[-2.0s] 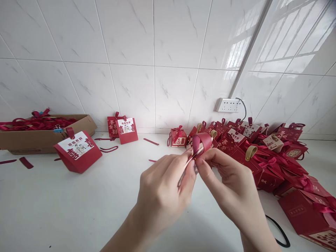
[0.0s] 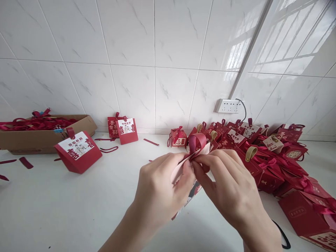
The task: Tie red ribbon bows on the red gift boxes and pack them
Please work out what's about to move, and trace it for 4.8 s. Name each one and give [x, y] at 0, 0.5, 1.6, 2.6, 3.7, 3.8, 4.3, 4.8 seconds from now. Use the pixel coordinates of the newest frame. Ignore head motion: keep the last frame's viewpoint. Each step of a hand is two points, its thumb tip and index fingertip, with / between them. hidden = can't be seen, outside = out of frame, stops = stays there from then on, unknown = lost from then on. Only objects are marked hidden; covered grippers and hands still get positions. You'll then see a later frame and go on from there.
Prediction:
red gift box with cartoon bride and groom and loop handle: [191, 178] [193, 179] [196, 180] [205, 188] [206, 200] [206, 200] [202, 203] [205, 196]
left hand: [185, 163]/[191, 166] [183, 161]/[190, 166] [187, 163]/[191, 165] [196, 172]/[198, 177] [197, 180]/[202, 184] [195, 180]/[199, 185] [193, 176]/[194, 191] [200, 175]/[203, 179]
right hand: [197, 163]/[195, 169] [200, 166]/[195, 164] [206, 162]/[209, 154] [208, 172]/[217, 133] [211, 174]/[232, 158] [211, 173]/[232, 159] [210, 172]/[231, 165] [204, 174]/[209, 143]

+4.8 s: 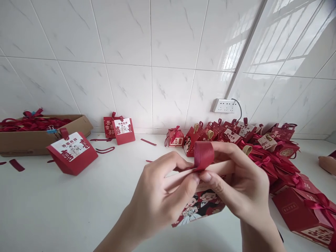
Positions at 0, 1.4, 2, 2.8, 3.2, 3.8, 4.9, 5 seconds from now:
red gift box with cartoon bride and groom and loop handle: [200, 196] [200, 198] [200, 198] [189, 203] [193, 205] [198, 223] [172, 177] [165, 196]
left hand: [195, 175]/[198, 179] [191, 175]/[190, 180] [192, 177]/[198, 173] [190, 174]/[195, 172] [192, 182]/[193, 178] [194, 172]/[184, 182] [166, 147]/[161, 158] [168, 149]/[162, 161]
right hand: [199, 174]/[204, 142] [204, 171]/[199, 170] [206, 171]/[197, 172] [197, 174]/[192, 149] [197, 181]/[195, 182] [200, 192]/[199, 199] [162, 186]/[172, 162] [172, 173]/[174, 169]

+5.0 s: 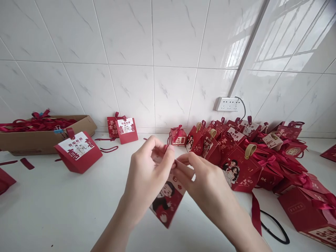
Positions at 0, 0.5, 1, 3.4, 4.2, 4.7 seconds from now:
red gift box with cartoon bride and groom and loop handle: [169, 193] [189, 198] [191, 198] [186, 167] [194, 184] [191, 216]
left hand: [172, 147]/[166, 159] [183, 154]/[179, 154] [190, 155]/[181, 157] [197, 206]/[209, 226] [181, 165]/[190, 165] [184, 163]/[203, 175]
right hand: [175, 171]/[178, 167] [199, 155]/[200, 162] [201, 156]/[202, 145] [222, 181]/[214, 193] [199, 163]/[199, 169] [210, 172]/[205, 175]

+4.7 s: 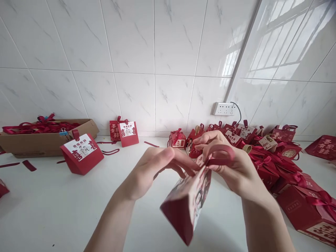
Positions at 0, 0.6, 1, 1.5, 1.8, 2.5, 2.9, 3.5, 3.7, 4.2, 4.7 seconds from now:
red gift box with cartoon bride and groom and loop handle: [190, 196] [201, 223] [185, 180] [197, 184] [196, 184] [192, 186] [196, 188] [184, 191] [186, 196] [189, 194] [219, 225]
left hand: [184, 150]/[200, 163] [214, 190]/[207, 173] [189, 149]/[180, 158] [198, 152]/[194, 150] [196, 151]/[193, 154] [196, 152]/[192, 154] [199, 155]/[191, 163] [188, 151]/[184, 152] [189, 150]/[188, 151] [187, 148]/[184, 156] [202, 178]/[202, 173]
right hand: [206, 160]/[202, 164] [211, 180]/[203, 173] [209, 147]/[200, 137] [204, 150]/[205, 139] [203, 150]/[205, 142] [203, 153]/[206, 144] [204, 154]/[211, 148] [190, 161]/[190, 148] [191, 161]/[193, 147] [191, 161]/[205, 161] [236, 184]/[229, 176]

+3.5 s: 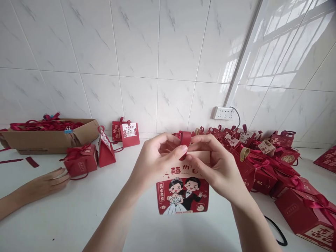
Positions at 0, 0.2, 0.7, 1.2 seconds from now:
red gift box with cartoon bride and groom and loop handle: [183, 184] [185, 188] [187, 186] [214, 212]
left hand: [188, 147]/[184, 149] [188, 146]/[187, 148] [186, 144]/[183, 152] [199, 172]/[200, 169]
right hand: [189, 156]/[189, 145] [190, 156]/[192, 144] [190, 156]/[202, 157] [229, 173]/[223, 168]

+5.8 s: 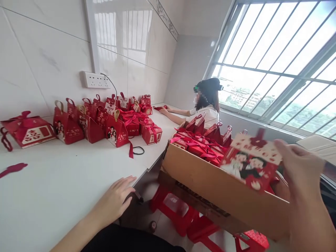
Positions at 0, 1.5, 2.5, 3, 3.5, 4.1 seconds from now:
left hand: [129, 196]/[136, 193] [101, 203]/[110, 199] unknown
right hand: [272, 144]/[270, 149] [160, 157]/[162, 159] [6, 190]/[22, 197] outside [30, 187]/[31, 175] [25, 200]/[42, 186]

